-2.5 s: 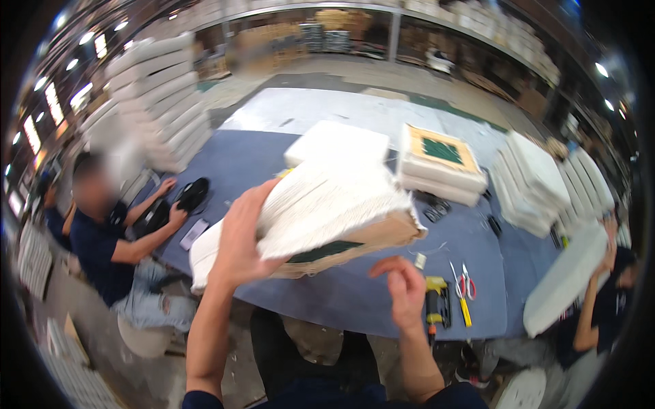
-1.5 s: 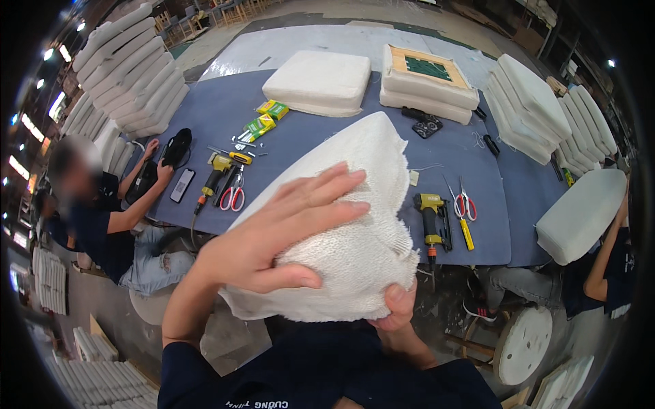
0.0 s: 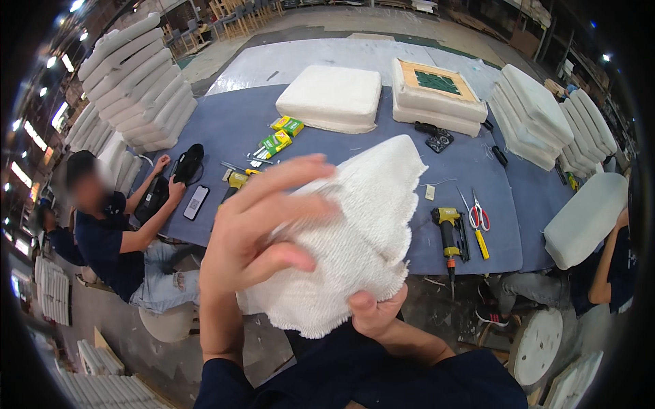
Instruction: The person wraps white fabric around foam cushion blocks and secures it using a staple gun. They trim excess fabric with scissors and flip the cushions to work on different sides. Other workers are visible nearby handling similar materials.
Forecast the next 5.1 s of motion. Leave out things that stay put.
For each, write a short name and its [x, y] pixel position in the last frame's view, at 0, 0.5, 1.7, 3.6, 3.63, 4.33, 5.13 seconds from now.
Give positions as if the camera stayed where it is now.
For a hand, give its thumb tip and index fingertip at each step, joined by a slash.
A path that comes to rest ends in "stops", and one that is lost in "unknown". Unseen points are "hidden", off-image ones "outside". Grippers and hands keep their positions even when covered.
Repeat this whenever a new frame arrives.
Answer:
white fabric-covered seat cushion: [338, 235] [303, 213] [283, 159] [271, 109] [270, 110] [285, 116] [229, 184]
yellow pneumatic staple gun: [448, 230] [448, 230] [448, 230] [449, 226] [450, 226] [337, 177] [431, 220]
left hand: [319, 272]/[321, 204] [328, 279]/[302, 192] [286, 209]/[272, 152] [257, 95]/[267, 65] [257, 96]/[267, 65] [247, 142]/[275, 88] [322, 135]/[314, 93]
right hand: [350, 297]/[355, 243] [324, 286]/[325, 235] [279, 226]/[285, 174] [440, 235]/[458, 213] [441, 237]/[459, 215] [302, 206]/[298, 172] [429, 223]/[438, 210]

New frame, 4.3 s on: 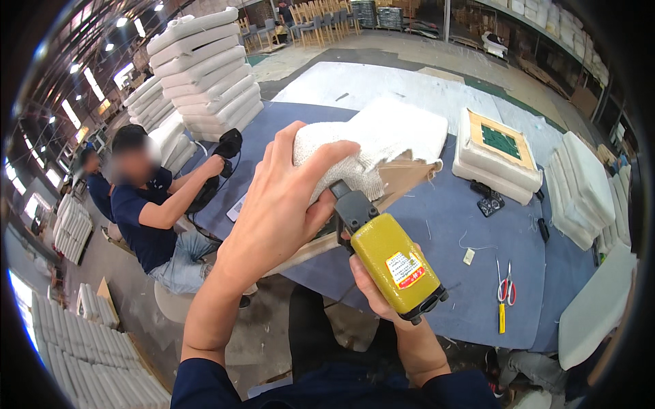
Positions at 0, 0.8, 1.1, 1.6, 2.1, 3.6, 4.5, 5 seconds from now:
white fabric-covered seat cushion: [353, 179] [282, 222] [373, 202] [411, 206] [406, 235] [413, 256] [425, 218] [396, 185]
yellow pneumatic staple gun: [389, 256] [462, 285] [475, 305] [475, 305] [475, 305] [475, 305] [475, 305] [478, 292]
left hand: [309, 193]/[349, 147] [385, 211]/[388, 168] [456, 216]/[443, 164] [350, 216]/[327, 164] [408, 260]/[377, 198] [411, 227]/[421, 210] [417, 247]/[444, 202] [360, 196]/[372, 165]
right hand: [347, 266]/[353, 236] [459, 287]/[471, 275] [485, 247]/[523, 214] [514, 238]/[538, 211] [462, 251]/[449, 227] [438, 266]/[438, 240] [416, 255]/[421, 236] [465, 303]/[487, 285]

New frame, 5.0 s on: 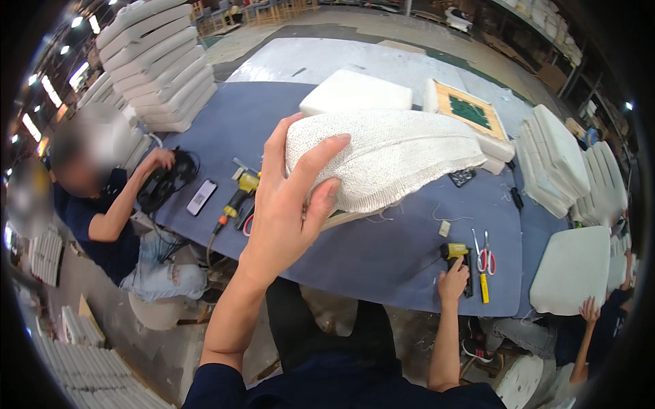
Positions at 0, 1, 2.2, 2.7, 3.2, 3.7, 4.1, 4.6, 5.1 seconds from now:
white fabric-covered seat cushion: [374, 164] [323, 206] [377, 218] [372, 210] [373, 198] [378, 194] [383, 199] [365, 199] [361, 207]
yellow pneumatic staple gun: [456, 262] [310, 312] [454, 268] [454, 268] [454, 268] [454, 268] [474, 249] [440, 214] [397, 229]
left hand: [330, 180]/[343, 142] [266, 266]/[270, 229] [317, 240]/[354, 215] [393, 209]/[433, 165] [432, 180]/[450, 144] [437, 191]/[462, 159] [433, 191]/[466, 158] [418, 176]/[449, 140] [411, 131]/[411, 119]
right hand: [444, 274]/[465, 255] [305, 311]/[307, 283] [425, 237]/[401, 232] [454, 203]/[438, 197] [435, 194]/[419, 192] [436, 273]/[457, 258] [451, 261]/[457, 250] [418, 220]/[423, 216] [382, 234]/[388, 222]

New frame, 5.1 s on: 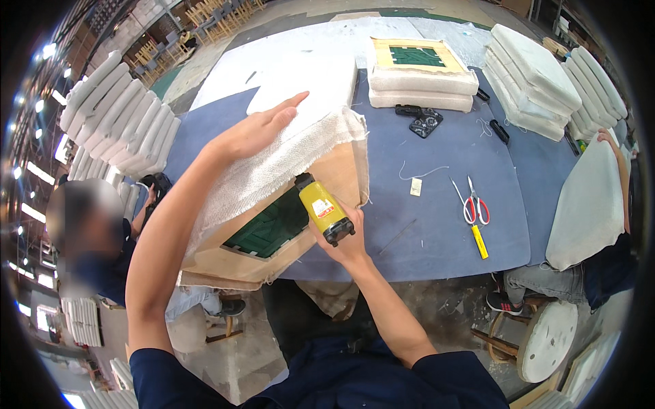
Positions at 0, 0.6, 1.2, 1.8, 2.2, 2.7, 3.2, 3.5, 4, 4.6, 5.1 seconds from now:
white fabric-covered seat cushion: [274, 199] [269, 186] [263, 197] [265, 199] [269, 199] [254, 203] [257, 203] [251, 202] [248, 212] [243, 211] [246, 217]
yellow pneumatic staple gun: [323, 210] [358, 169] [337, 192] [338, 188] [317, 198] [314, 195] [289, 209] [302, 199] [278, 220] [285, 198] [268, 233]
left hand: [294, 109]/[305, 94] [308, 146]/[325, 104] [276, 142]/[291, 102] [288, 156]/[307, 115] [272, 168]/[309, 120] [258, 169]/[274, 128] [256, 184]/[276, 131] [234, 180]/[245, 145] [231, 193]/[249, 152] [223, 191]/[224, 155] [223, 213]/[234, 160]
right hand: [311, 218]/[316, 205] [338, 180]/[338, 175] [314, 201]/[317, 194] [314, 200]/[318, 190] [299, 213]/[308, 194] [293, 207]/[298, 197] [273, 224]/[281, 206] [281, 211]/[285, 201] [260, 236]/[271, 216] [268, 210]/[271, 206] [253, 250]/[256, 235]

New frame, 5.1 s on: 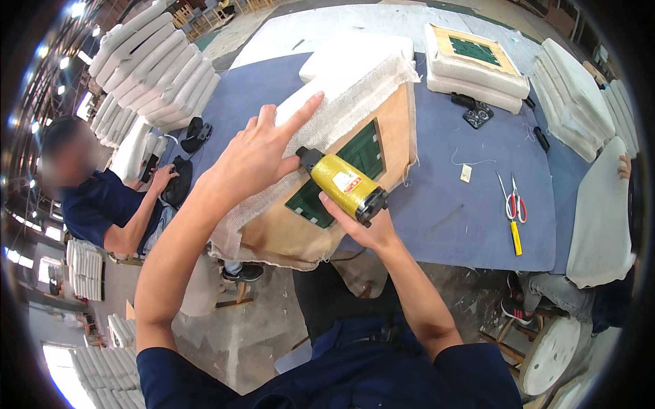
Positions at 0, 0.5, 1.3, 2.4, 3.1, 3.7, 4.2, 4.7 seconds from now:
white fabric-covered seat cushion: [319, 164] [313, 162] [304, 171] [298, 170] [303, 174] [402, 214] [396, 207] [371, 208]
yellow pneumatic staple gun: [342, 185] [347, 176] [330, 195] [315, 208] [294, 232] [472, 240] [474, 235] [475, 229]
left hand: [289, 157]/[319, 99] [275, 154]/[279, 114] [244, 160]/[249, 119] [238, 196]/[247, 151] [236, 224]/[246, 149] [322, 193]/[335, 190] [325, 199]/[315, 204] [309, 203]/[307, 217]
right hand: [319, 202]/[323, 186] [326, 191]/[328, 184] [304, 215]/[311, 196] [290, 235]/[297, 214] [281, 256]/[285, 230] [481, 232]/[493, 204] [476, 187]/[474, 173] [495, 173]/[495, 147]

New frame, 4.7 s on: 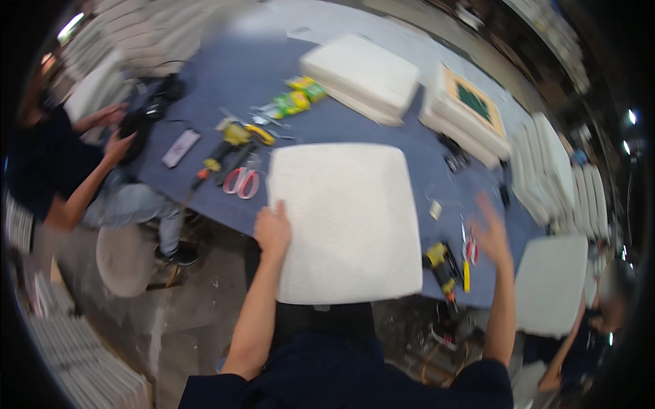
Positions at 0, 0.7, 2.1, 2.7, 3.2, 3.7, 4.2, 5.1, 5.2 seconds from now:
white fabric-covered seat cushion: [346, 223] [343, 216] [354, 230] [357, 228] [358, 229] [356, 228] [352, 227] [333, 214] [350, 218]
left hand: [283, 202]/[274, 215] [283, 201]/[278, 213] [288, 233]/[282, 236] [185, 145]/[163, 147] [174, 171]/[156, 161] [241, 224]/[238, 216] [155, 175]/[140, 170] [291, 266]/[301, 270] [293, 265]/[303, 269]
right hand: [474, 226]/[481, 204] [420, 220]/[414, 208] [419, 228]/[428, 217] [417, 225]/[432, 219] [419, 227]/[434, 221] [416, 209]/[424, 213] [411, 199]/[421, 201] [424, 104]/[429, 101] [365, 143]/[376, 135]

